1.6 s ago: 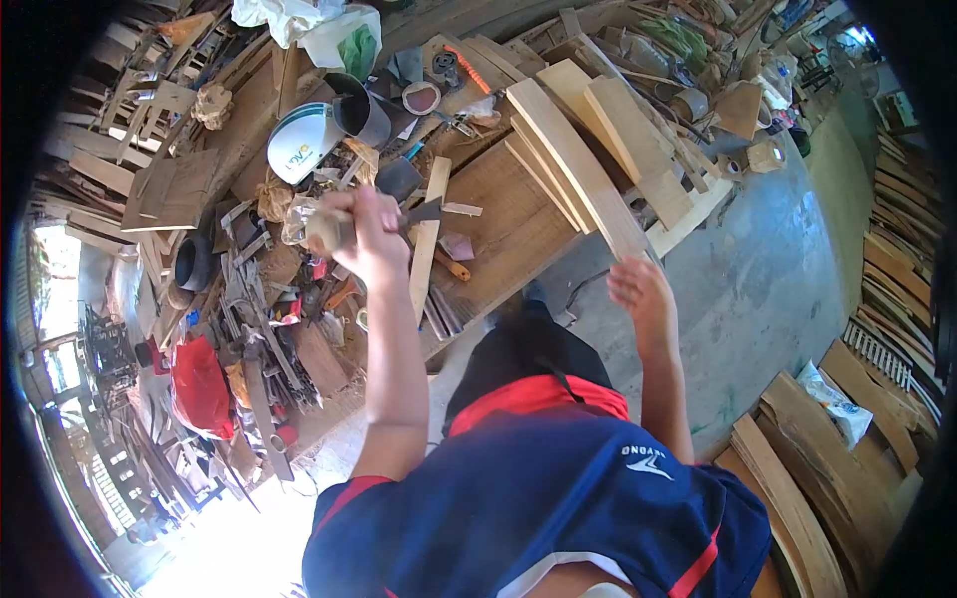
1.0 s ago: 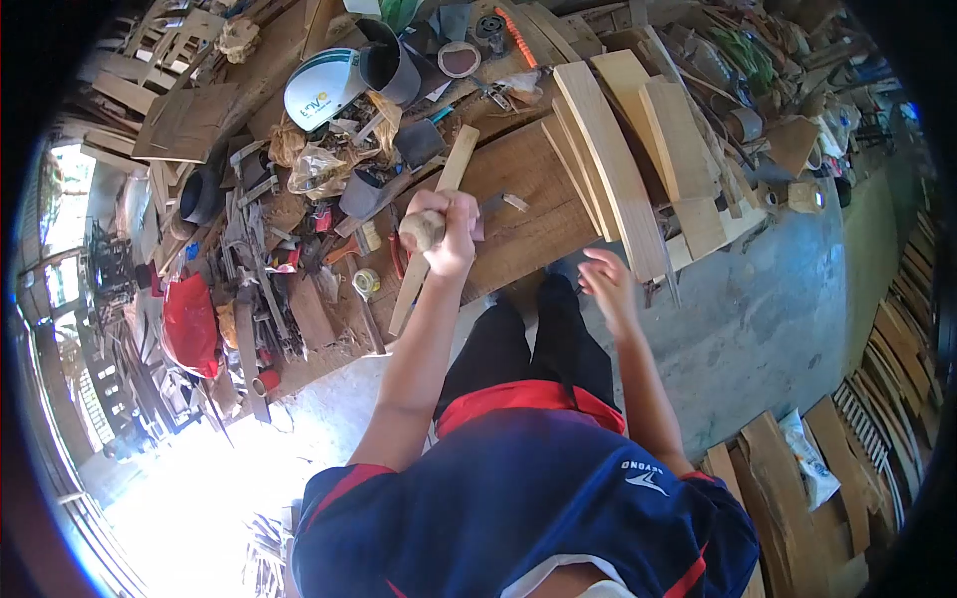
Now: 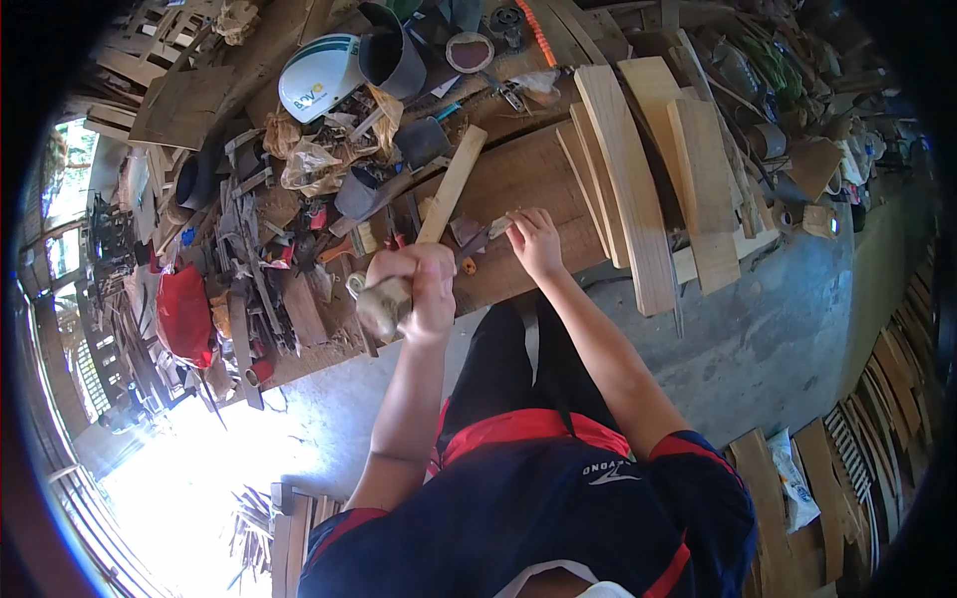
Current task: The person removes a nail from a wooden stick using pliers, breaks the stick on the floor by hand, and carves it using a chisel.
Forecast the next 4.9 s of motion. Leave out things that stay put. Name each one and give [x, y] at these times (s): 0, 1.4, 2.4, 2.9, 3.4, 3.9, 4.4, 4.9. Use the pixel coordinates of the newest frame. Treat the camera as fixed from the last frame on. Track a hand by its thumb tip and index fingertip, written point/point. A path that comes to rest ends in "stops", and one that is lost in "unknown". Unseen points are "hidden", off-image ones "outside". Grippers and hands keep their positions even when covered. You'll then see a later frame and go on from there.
wooden-handled chisel: [407, 287] [462, 267] [464, 308] [468, 250] [413, 246] [467, 179] [437, 173] [435, 184]
narrow wooden stick: [501, 226] [490, 218] [498, 213] [508, 209] [505, 185] [517, 157] [516, 211] [510, 206]
left hand: [431, 260]/[414, 278] [489, 239]/[474, 252] [492, 266]/[480, 271] [488, 229]/[475, 238] [471, 193]/[461, 205] [490, 155]/[484, 168] [465, 148]/[454, 162] [461, 154]/[449, 175]
right hand: [511, 226]/[511, 214] [513, 229]/[510, 217] [514, 234]/[511, 222] [516, 230]/[516, 211] [584, 293]/[608, 264] [595, 300]/[621, 268] [528, 244]/[543, 214] [518, 241]/[524, 237]

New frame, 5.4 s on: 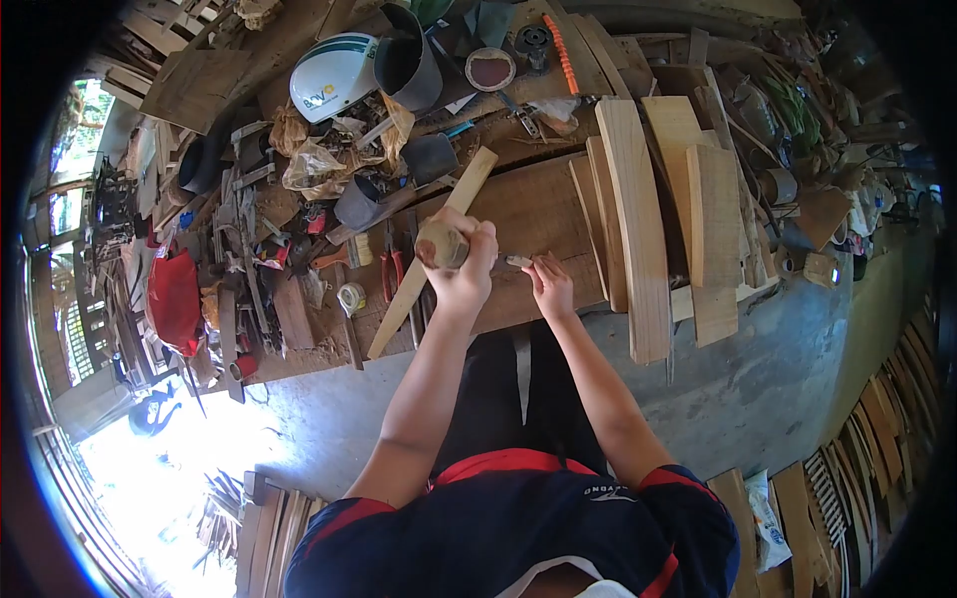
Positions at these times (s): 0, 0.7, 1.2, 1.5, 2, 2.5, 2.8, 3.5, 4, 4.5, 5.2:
wooden-handled chisel: [449, 247] [458, 243] [426, 252] [430, 257] [453, 303] [448, 258] [480, 242] [516, 240] [506, 238] [497, 237] [520, 221]
long pale wooden slat: [416, 275] [416, 275] [416, 275] [416, 275] [416, 275] [416, 275] [416, 275] [405, 263] [355, 363] [326, 397] [324, 433]
narrow wooden stick: [520, 262] [511, 229] [506, 234] [508, 231] [523, 228] [508, 242] [503, 248] [488, 266] [487, 278] [486, 290] [495, 281]
left hand: [489, 226]/[473, 243] [474, 219]/[462, 225] [471, 205]/[466, 227] [465, 224]/[457, 241] [491, 279]/[477, 292] [470, 237]/[471, 246] [494, 239]/[486, 230] [399, 319]/[373, 310] [340, 409]/[308, 377] [337, 428]/[306, 395] [347, 421]/[314, 390]
right hand: [526, 267]/[532, 260] [563, 298]/[577, 275] [579, 336]/[591, 314] [573, 307]/[581, 288] [531, 225]/[533, 215] [501, 251]/[500, 240] [479, 248]/[483, 210] [479, 225]/[491, 240] [444, 214]/[453, 211] [455, 226]/[465, 218] [480, 204]/[487, 202]

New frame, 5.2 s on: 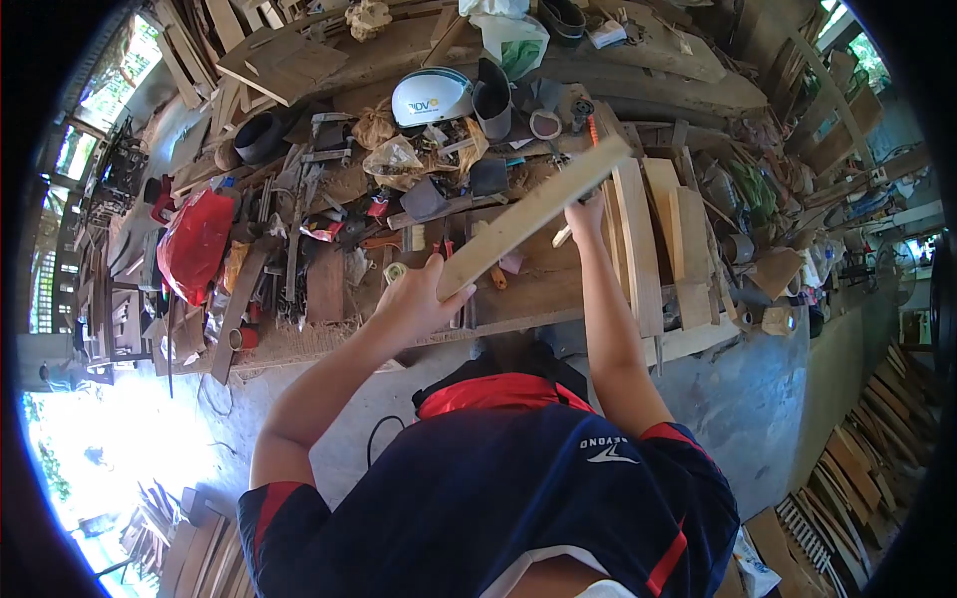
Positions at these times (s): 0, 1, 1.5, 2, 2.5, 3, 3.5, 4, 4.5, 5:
wooden-handled chisel: [585, 197] [584, 194] [577, 187] [577, 189] [576, 191] [575, 193] [566, 226] [614, 229] [643, 305] [645, 330]
long pale wooden slat: [531, 214] [574, 166] [558, 140] [538, 222] [553, 215] [551, 164] [540, 163] [468, 228] [450, 258] [450, 258]
narrow wooden stick: [562, 236] [581, 231] [580, 232] [583, 236] [585, 234] [587, 231] [599, 269] [599, 269] [599, 269] [609, 256]
left hand: [468, 288]/[435, 266] [494, 287]/[457, 262] [487, 287]/[458, 265] [492, 300]/[459, 286] [493, 305]/[465, 281] [496, 289]/[463, 272] [482, 292]/[450, 273] [456, 288]/[436, 287] [481, 292]/[473, 273] [562, 305]/[560, 296]
right hand: [563, 183]/[565, 185] [562, 178]/[566, 179] [558, 184]/[563, 183] [556, 185]/[556, 188] [555, 186]/[557, 191] [560, 187]/[561, 194] [550, 219]/[554, 228] [613, 206]/[612, 218] [657, 284]/[657, 299] [652, 311]/[653, 325]

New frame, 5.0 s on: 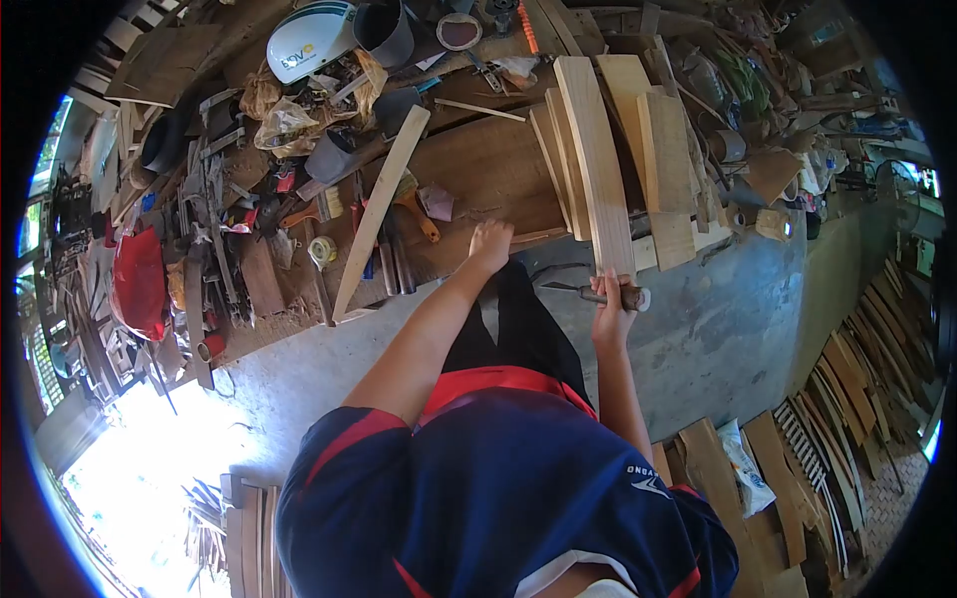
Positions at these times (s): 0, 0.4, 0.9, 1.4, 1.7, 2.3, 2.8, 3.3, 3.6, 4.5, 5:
wooden-handled chisel: [603, 295] [602, 282] [557, 250] [528, 275] [544, 270] [563, 274] [565, 252] [568, 236] [560, 241] [569, 270] [607, 185]
narrow wooden stick: [531, 236] [496, 204] [395, 303] [355, 366] [364, 367] [347, 439] [386, 278] [481, 177] [477, 173] [473, 166] [467, 165]
left hand: [510, 247]/[505, 237] [496, 215]/[500, 213] [475, 219]/[488, 206] [460, 232]/[474, 216] [461, 220]/[460, 202] [415, 250]/[413, 218] [446, 189]/[437, 180] [495, 182]/[490, 171] [495, 180]/[488, 173] [500, 168]/[481, 165] [501, 176]/[496, 165]
right hand: [612, 271]/[613, 287] [609, 256]/[611, 273] [537, 232]/[534, 231] [491, 279]/[497, 266] [507, 272]/[516, 261] [521, 265]/[529, 242] [541, 231]/[545, 222] [562, 219]/[567, 228] [542, 226]/[550, 236] [559, 251]/[562, 263] [653, 162]/[646, 188]

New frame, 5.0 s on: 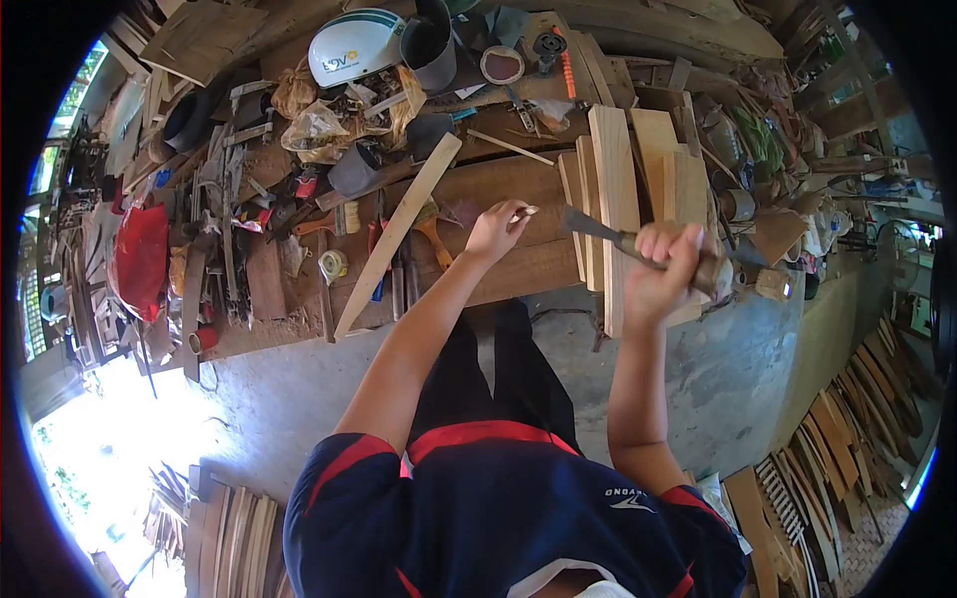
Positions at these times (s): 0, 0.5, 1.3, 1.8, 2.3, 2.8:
wooden-handled chisel: [643, 247] [601, 216] [582, 213] [584, 218] [562, 221] [574, 225]
right hand: [689, 230]/[678, 253] [610, 171]/[612, 190] [583, 167]/[591, 187] [620, 189]/[617, 215] [602, 227]/[596, 236] [626, 219]/[617, 248]

